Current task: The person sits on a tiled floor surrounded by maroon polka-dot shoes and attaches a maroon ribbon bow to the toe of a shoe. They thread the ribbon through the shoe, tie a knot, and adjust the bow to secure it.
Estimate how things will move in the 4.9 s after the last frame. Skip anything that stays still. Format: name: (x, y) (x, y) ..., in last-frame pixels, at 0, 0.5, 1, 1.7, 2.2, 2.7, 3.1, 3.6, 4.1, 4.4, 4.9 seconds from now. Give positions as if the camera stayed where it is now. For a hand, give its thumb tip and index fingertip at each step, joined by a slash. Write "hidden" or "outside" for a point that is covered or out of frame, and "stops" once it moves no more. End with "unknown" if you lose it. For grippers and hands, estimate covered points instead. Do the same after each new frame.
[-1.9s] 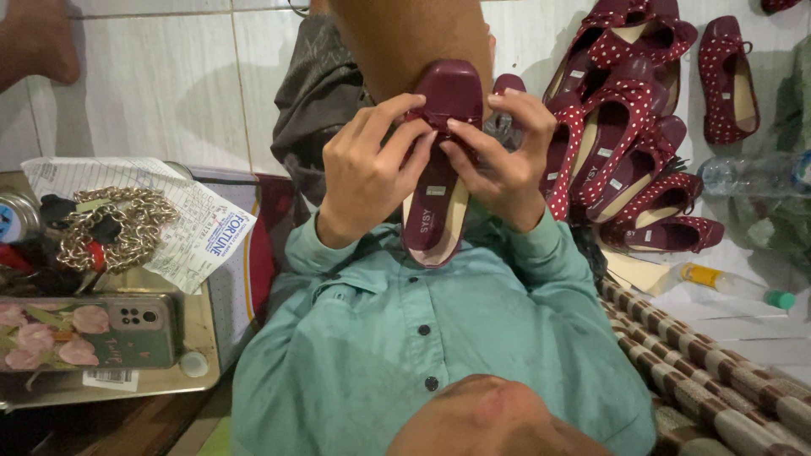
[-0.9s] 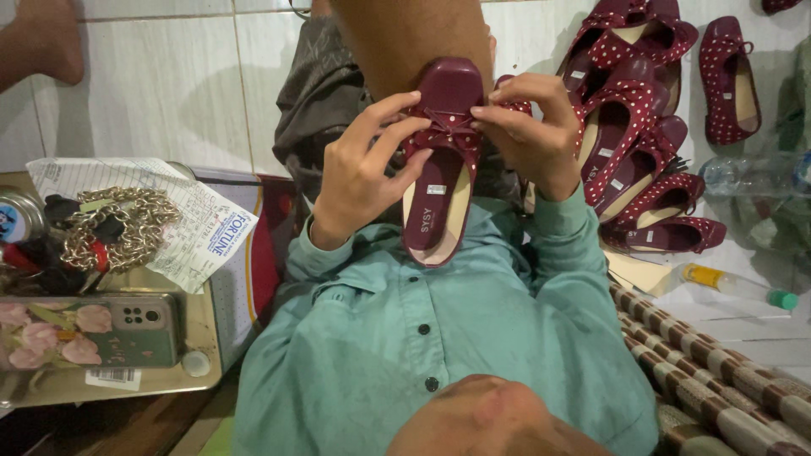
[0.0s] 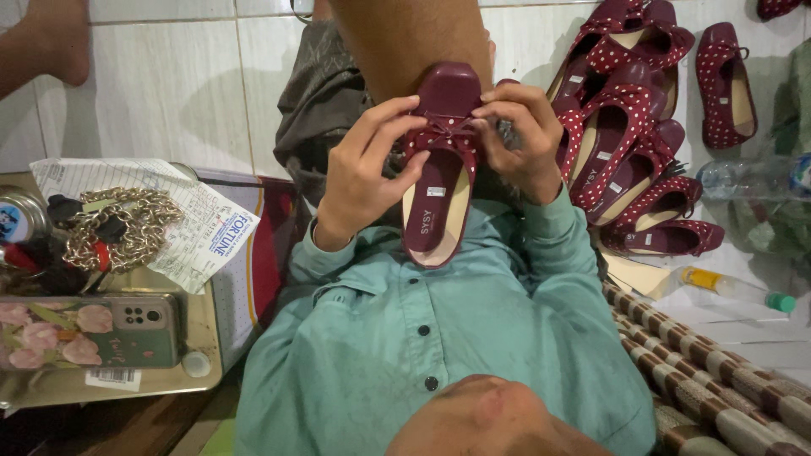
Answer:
maroon polka-dot shoe with bow: (441, 165) (438, 167) (442, 160) (602, 178) (589, 170) stops
bundle of maroon ribbons: hidden hidden hidden hidden outside outside outside outside outside outside (376, 50)
left hand: (424, 153)/(419, 120) (428, 159)/(419, 111) (438, 176)/(415, 114) (378, 55)/(376, 47) (418, 44)/(402, 15) (426, 33)/outside (431, 12)/outside (406, 30)/(404, 28) outside outside outside
right hand: (479, 114)/(488, 106) (481, 157)/(492, 119) (467, 173)/(498, 111) (638, 176)/(702, 153) (431, 189)/(429, 174) (422, 181)/(416, 171) (422, 185)/(417, 176) (422, 184)/(415, 177) (422, 186)/(416, 178) (419, 187)/(413, 178) (480, 133)/(475, 97)

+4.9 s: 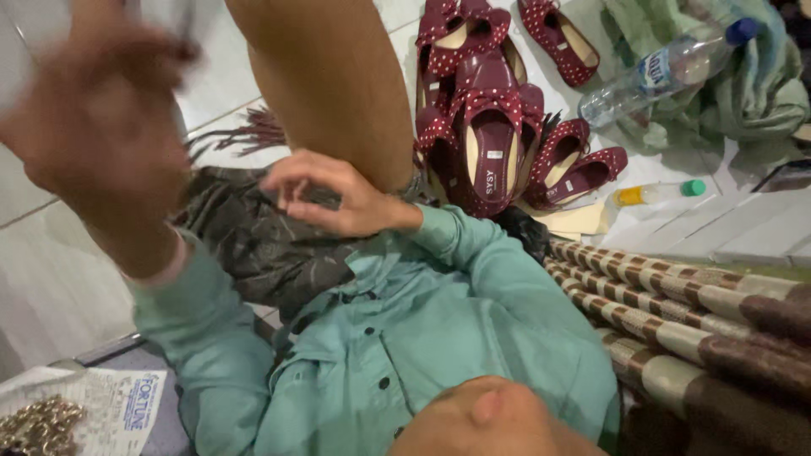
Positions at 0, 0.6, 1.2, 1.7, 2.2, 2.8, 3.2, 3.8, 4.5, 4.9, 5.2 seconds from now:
maroon ribbon strip: (188, 25) (308, 83) (349, 46) hidden hidden hidden hidden hidden hidden outside outside
maroon ribbon strip: hidden (298, 158) (308, 122) (161, 79) (131, 6) (221, 18) (237, 46) (242, 32) stops
maroon polka-dot shoe: hidden hidden hidden hidden hidden outside hidden hidden outside (209, 83) (192, 77)
left hand: (163, 80)/(144, 77) (283, 177)/(277, 174) (281, 176)/(273, 165) (158, 140)/(147, 130) (97, 28)/(100, 20) (182, 20)/(183, 21) (198, 57)/(190, 51) (207, 24)/(197, 19) (157, 1)/(183, 2) (185, 47)/(198, 63) (193, 68)/(185, 74)
right hand: (290, 211)/(267, 187) (309, 134)/(287, 125) (360, 39)/(336, 19) unknown

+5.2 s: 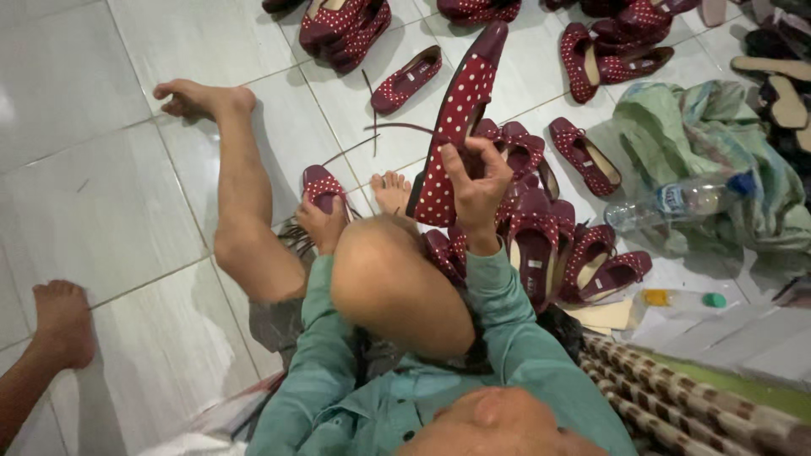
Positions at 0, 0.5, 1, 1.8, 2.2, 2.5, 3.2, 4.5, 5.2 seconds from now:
maroon ribbon strip: (416, 128) (439, 183) (387, 211) (472, 201) (523, 195) (572, 189) (428, 193) (445, 199) (455, 214)
maroon polka-dot shoe: (456, 127) (479, 199) (425, 212) (276, 263) (310, 249) (328, 233) (368, 265) (355, 263) (358, 265)
maroon polka-dot shoe: (326, 196) (328, 235) hidden hidden hidden hidden hidden hidden hidden
left hand: (330, 191)/(320, 193) (315, 284)/(308, 248) (431, 363)/(413, 294) (282, 311)/(291, 258) (312, 301)/(290, 251) (349, 272)/(326, 237) (367, 270)/(386, 250) (364, 250)/(367, 249) (368, 253)/(373, 251)
right hand: (448, 148)/(453, 147) (471, 197)/(477, 197) (411, 249)/(413, 242) (342, 313)/(329, 306) (386, 279)/(362, 265) (564, 204)/(540, 174) (439, 204)/(413, 197) (548, 168)/(523, 169) (524, 218)/(556, 200)

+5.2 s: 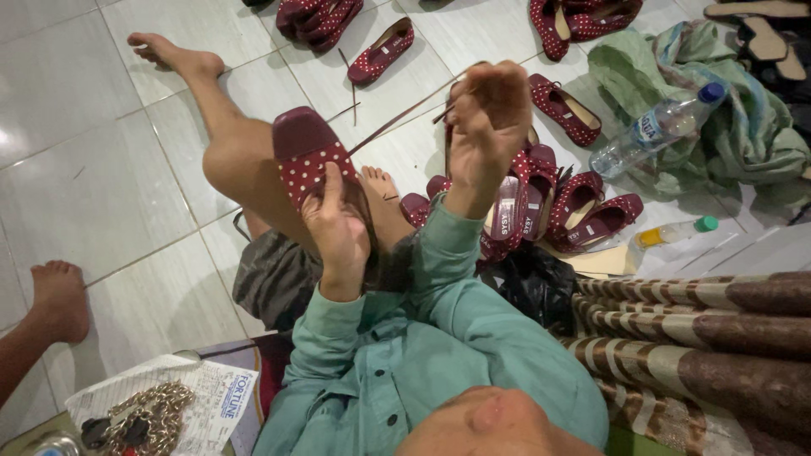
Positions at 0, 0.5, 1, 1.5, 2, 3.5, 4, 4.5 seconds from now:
maroon ribbon strip: (408, 110) (485, 51) (349, 102) (345, 142) (372, 194) (342, 256) (355, 202) (381, 210)
maroon polka-dot shoe: (322, 187) (335, 204) (327, 196) (332, 195) (335, 196) (337, 197) (349, 212) (366, 233)
left hand: (330, 171)/(335, 170) (343, 204)/(334, 182) (337, 195)/(335, 178) (341, 203)/(339, 178) (351, 198)/(348, 183) (367, 203)/(359, 182) (364, 213)/(362, 192) (373, 229)/(381, 210)
right hand: (476, 98)/(504, 71) (443, 79)/(509, 40) (384, 131)/(392, 109) (359, 138)/(366, 120) (355, 178)/(355, 168) (351, 188)/(343, 176) (358, 187)/(360, 175) (377, 205)/(384, 194)

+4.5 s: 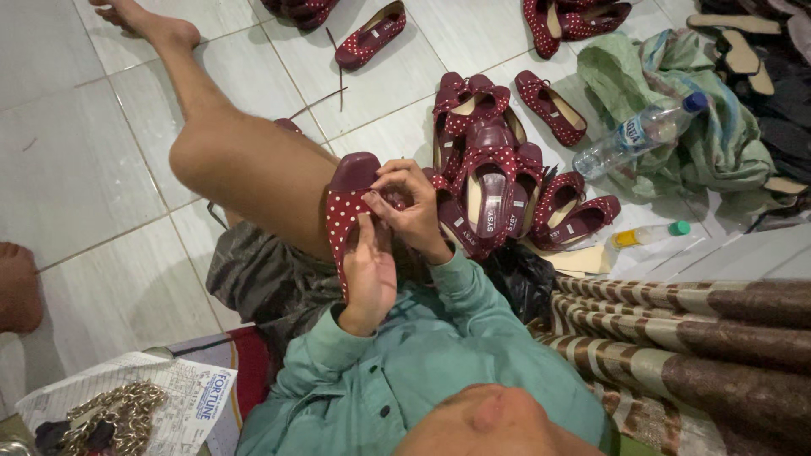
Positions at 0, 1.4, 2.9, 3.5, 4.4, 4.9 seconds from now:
maroon ribbon strip: (371, 203) (360, 182) (353, 152) (356, 152) stops
right hand: (368, 197)/(376, 186) (357, 183)/(359, 170) (359, 188)/(369, 185) (362, 190)/(371, 187) stops

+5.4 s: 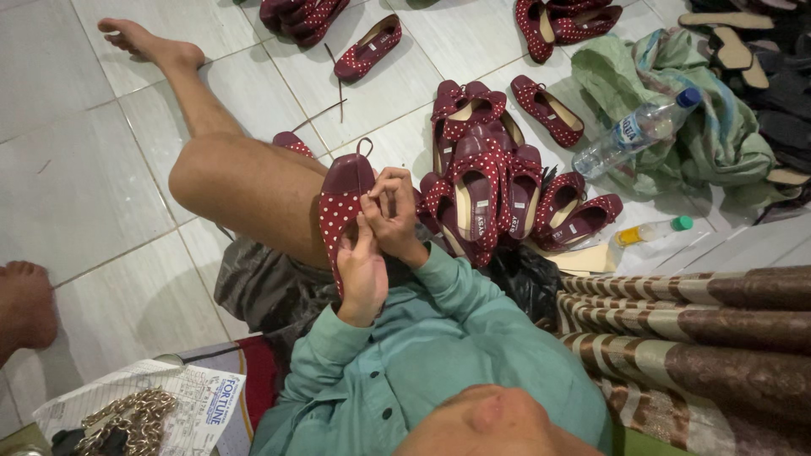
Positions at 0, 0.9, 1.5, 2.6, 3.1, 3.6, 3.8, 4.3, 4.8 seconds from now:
left hand: (359, 220)/(362, 204) (338, 216)/(363, 196) (342, 214)/(373, 203) (352, 219)/(366, 208) (350, 216)/(367, 205) stops
right hand: (366, 198)/(375, 192) (366, 214)/(371, 195) stops

